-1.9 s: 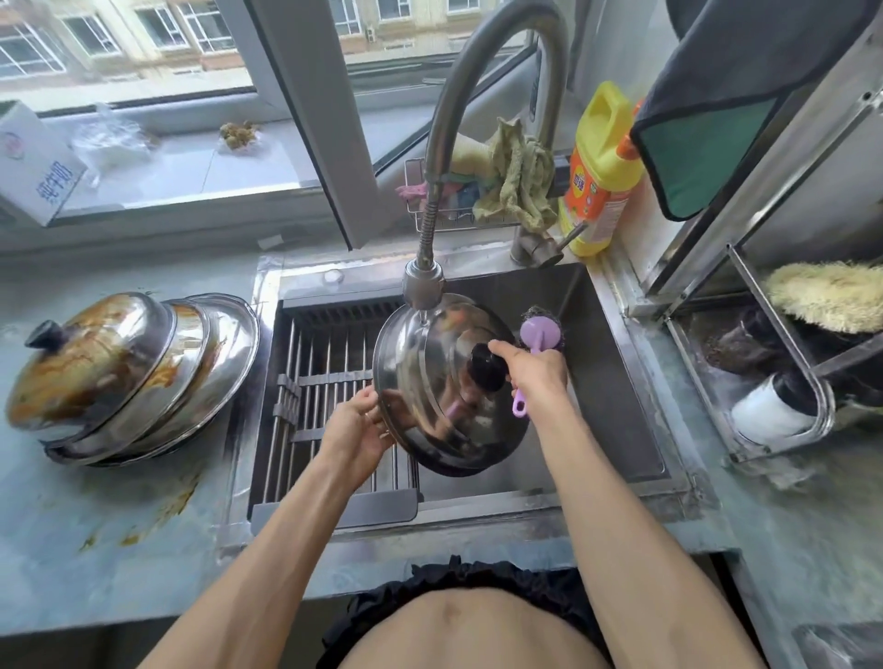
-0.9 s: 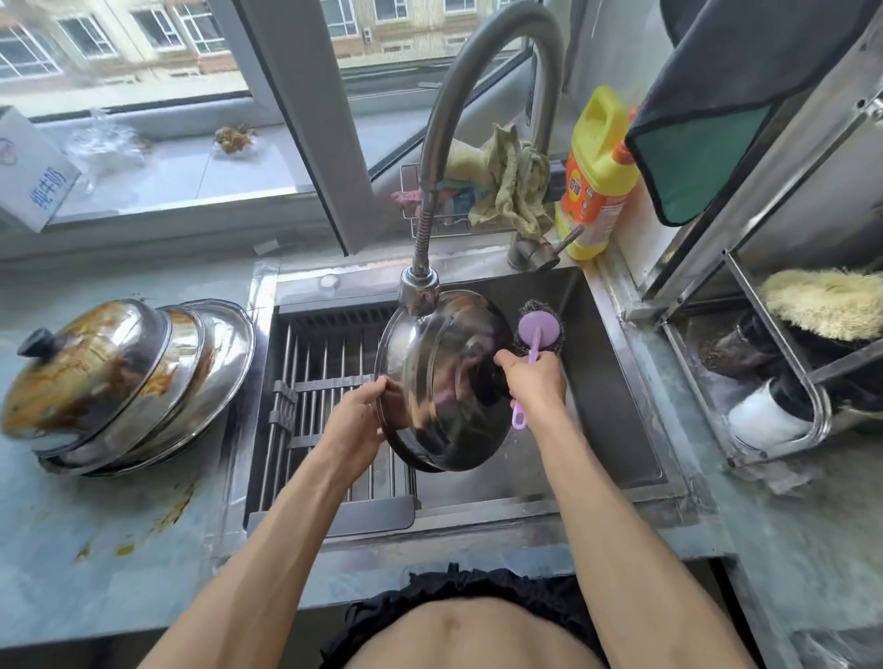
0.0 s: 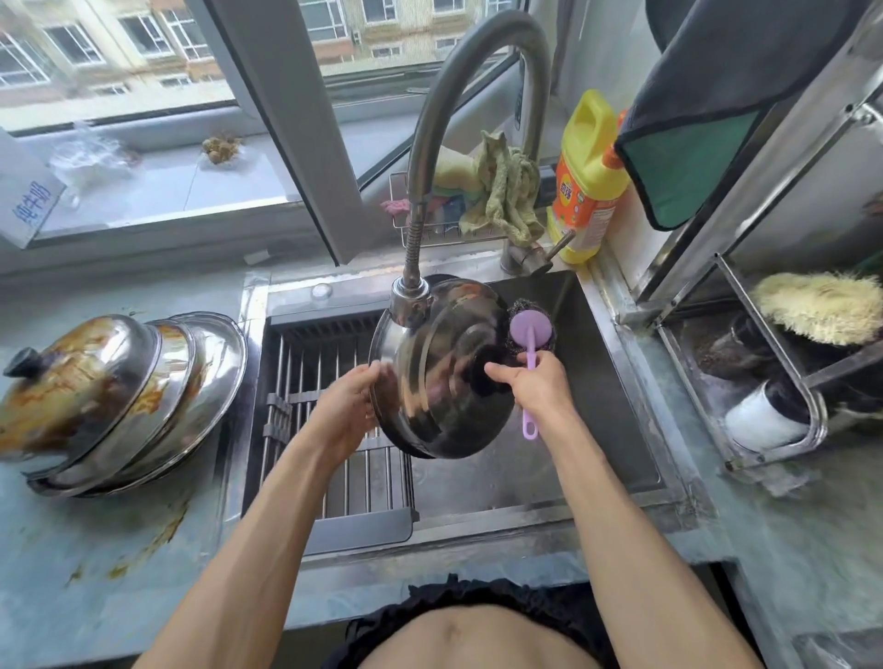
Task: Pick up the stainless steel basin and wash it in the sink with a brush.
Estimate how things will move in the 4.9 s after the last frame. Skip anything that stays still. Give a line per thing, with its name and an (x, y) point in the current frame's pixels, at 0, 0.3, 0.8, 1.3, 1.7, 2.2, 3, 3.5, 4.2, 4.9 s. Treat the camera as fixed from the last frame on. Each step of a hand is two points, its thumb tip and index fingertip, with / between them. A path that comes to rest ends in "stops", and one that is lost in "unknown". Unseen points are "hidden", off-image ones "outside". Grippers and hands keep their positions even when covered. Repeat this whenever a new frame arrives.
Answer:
deep stainless steel basin-like lid: (441, 367) (446, 385) (463, 390) (511, 384) (453, 365) (487, 340) (461, 363) (496, 358) (518, 376) (475, 388)
purple steel wool brush: (531, 345) (518, 331) (561, 332) (626, 368) (555, 388) (595, 337) (559, 388) (617, 337) (615, 310) (572, 241)
left hand: (381, 366)/(397, 382) (380, 359)/(390, 364) (419, 383)/(432, 394) (479, 424)/(497, 422) (407, 407)/(413, 397) (438, 428)/(446, 426) (393, 431)/(414, 421) (448, 439)/(456, 442) (500, 336)/(498, 354) (448, 355)/(455, 360)
right hand: (486, 366)/(511, 363) (485, 385)/(508, 351) (533, 343)/(543, 354) (581, 377)/(596, 393) (520, 412)/(523, 411) (545, 370)/(565, 362) (531, 421)/(529, 416) (565, 369)/(592, 360) (613, 312)/(601, 344) (560, 267)/(565, 246)

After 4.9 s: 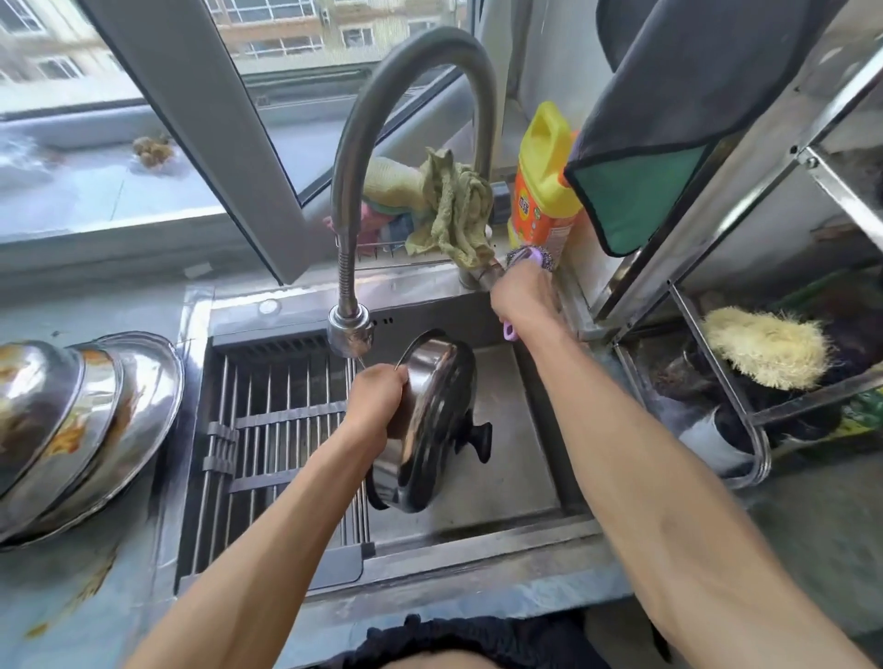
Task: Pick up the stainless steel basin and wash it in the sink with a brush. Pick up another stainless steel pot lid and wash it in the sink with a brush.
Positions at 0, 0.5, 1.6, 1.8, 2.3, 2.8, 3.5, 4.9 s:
deep stainless steel basin-like lid: (425, 421) (419, 415) (308, 439) (283, 429) (207, 424) (197, 435) stops
purple steel wool brush: (527, 262) (527, 254) (409, 423) (352, 394) (206, 350) (197, 344) outside (544, 469)
small stained domed pot lid: (28, 408) (28, 408) (28, 408) (28, 408) (28, 408) (28, 408) (62, 398) (415, 455)
left hand: (400, 382)/(405, 391) (395, 378)/(400, 381) (208, 480)/(227, 474) (195, 461)/(185, 431) (143, 433)/(154, 418) (135, 445)/(142, 425) outside (450, 445)/(445, 416)
right hand: (515, 290)/(521, 265) (509, 275)/(510, 268) (386, 419)/(377, 434) (328, 404)/(325, 415) (174, 375)/(178, 381) (139, 375)/(197, 382) outside (526, 465)/(515, 491)

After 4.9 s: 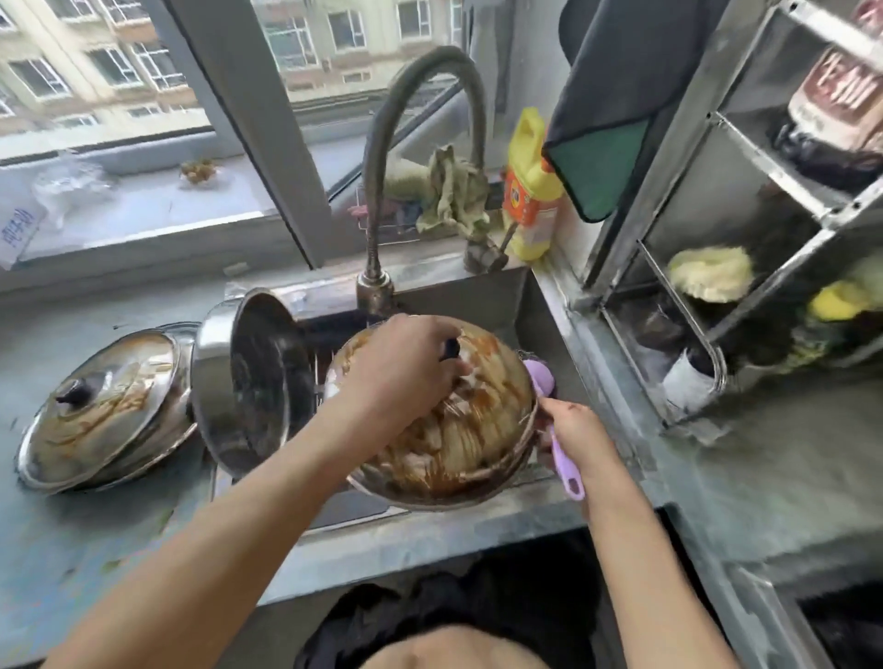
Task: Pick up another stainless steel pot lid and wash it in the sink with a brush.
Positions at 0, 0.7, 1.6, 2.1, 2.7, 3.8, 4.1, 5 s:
purple steel wool brush: (544, 395) (521, 377) (484, 294) (477, 289) (472, 290) (417, 329) (417, 320) (416, 350)
small stained domed pot lid: (433, 414) (433, 375) (436, 362) (436, 365) (430, 384) (423, 407) (426, 404) (420, 437)
left hand: (464, 359)/(459, 341) (361, 375)/(382, 359) (383, 330)/(391, 334) (382, 327)/(402, 331) (386, 347)/(397, 352) (381, 373)/(382, 400) (386, 365)/(385, 397) (399, 395)/(407, 395)
right hand: (528, 393)/(521, 415) (511, 389)/(504, 392) (503, 271)/(504, 234) (500, 272)/(510, 240) (480, 280)/(507, 238) (433, 324)/(431, 327) (423, 316)/(428, 318) (428, 335)/(434, 355)

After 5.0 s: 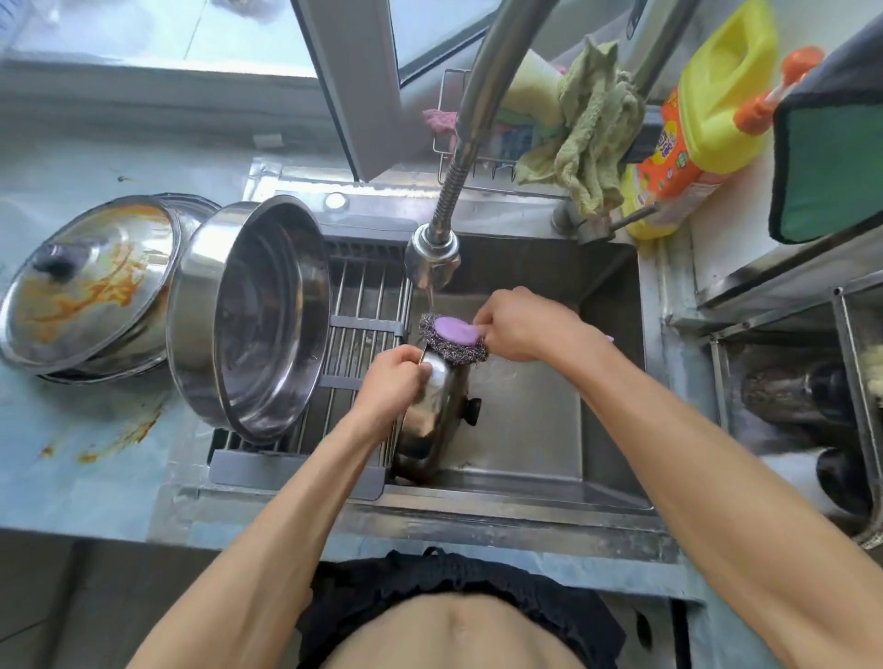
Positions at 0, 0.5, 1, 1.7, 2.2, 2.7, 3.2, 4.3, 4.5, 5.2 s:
purple steel wool brush: (458, 335) (453, 345) (456, 334) (445, 328) (434, 329) (442, 349) (451, 342) (457, 325) (448, 340) (442, 340)
left hand: (421, 372)/(431, 377) (424, 381)/(428, 388) (406, 373)/(413, 366) (398, 383)/(405, 388) (394, 374)/(396, 378) (405, 380)/(407, 386) (406, 399)/(419, 395) (417, 399)/(408, 405) (409, 360)/(414, 367) (412, 377)/(415, 380)
right hand: (479, 327)/(478, 343) (493, 343)/(498, 352) (464, 329)/(484, 338) (457, 324)/(473, 328) (469, 332)/(465, 333) (479, 348)/(471, 348) (475, 338)/(480, 346) (464, 316)/(477, 313) (483, 337)/(478, 341) (475, 337)/(469, 339)

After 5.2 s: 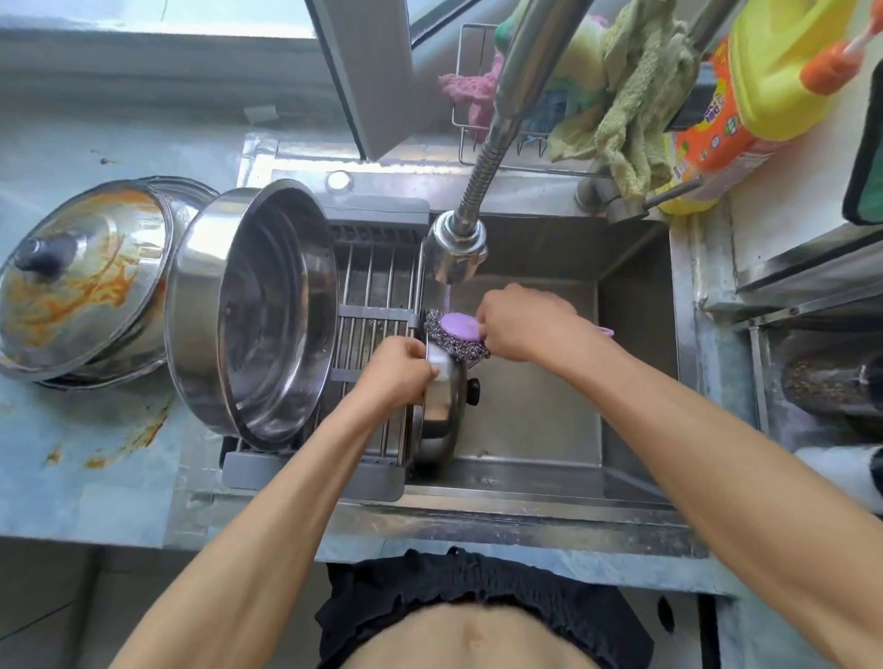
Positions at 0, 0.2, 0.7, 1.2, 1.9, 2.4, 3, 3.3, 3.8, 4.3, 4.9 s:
purple steel wool brush: (461, 332) (508, 316) (492, 322) (466, 348) (487, 303) (480, 306) (483, 313) (494, 310) (487, 301) (445, 315) (510, 320)
small stained domed pot lid: (439, 403) (465, 400) (450, 398) (474, 396) (460, 388) (462, 388) (474, 375) (472, 369) (455, 373) (438, 373) (475, 334)
left hand: (429, 371)/(433, 375) (443, 386)/(451, 379) (410, 378)/(427, 387) (410, 325)/(429, 357) (396, 321)/(415, 343) (401, 314)/(418, 335) (417, 307)/(429, 326) (414, 295)/(426, 318) (394, 303)/(403, 311) (377, 301)/(388, 313) (415, 281)/(434, 301)
right hand: (498, 329)/(490, 331) (546, 322)/(539, 319) (530, 325)/(539, 340) (499, 353)/(498, 362) (516, 314)/(508, 312) (518, 322)/(508, 324) (523, 331)/(509, 320) (527, 323)/(517, 320) (523, 319)/(513, 315) (482, 317)/(479, 325) (536, 334)/(524, 332)

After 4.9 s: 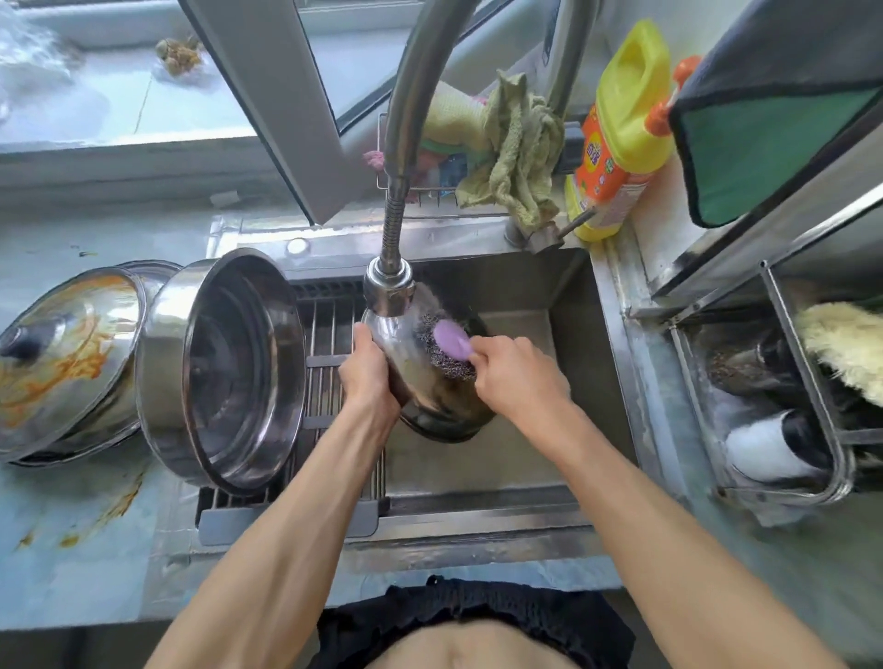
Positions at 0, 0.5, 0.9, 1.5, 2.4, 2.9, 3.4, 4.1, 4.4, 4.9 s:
purple steel wool brush: (454, 345) (456, 357) (504, 378) (465, 381) (430, 333) (470, 327) (463, 336) (452, 315) (442, 344) (421, 331)
small stained domed pot lid: (430, 364) (462, 333) (437, 336) (392, 362) (415, 390) (391, 378) (384, 366) (386, 372) (387, 372) (411, 395)
left hand: (369, 322)/(390, 339) (392, 321)/(415, 337) (366, 323)/(387, 331) (308, 349)/(342, 352) (348, 337)/(376, 360) (296, 371)/(339, 362) (300, 343)/(325, 350) (302, 337)/(339, 360) (306, 340)/(342, 354) (343, 335)/(369, 358)
right hand: (477, 353)/(469, 354) (487, 370)/(481, 365) (527, 393)/(519, 383) (489, 392)/(481, 392) (452, 344)/(449, 343) (489, 340)/(489, 359) (481, 346)/(480, 364) (464, 324)/(468, 354) (467, 354)/(464, 362) (447, 340)/(440, 343)

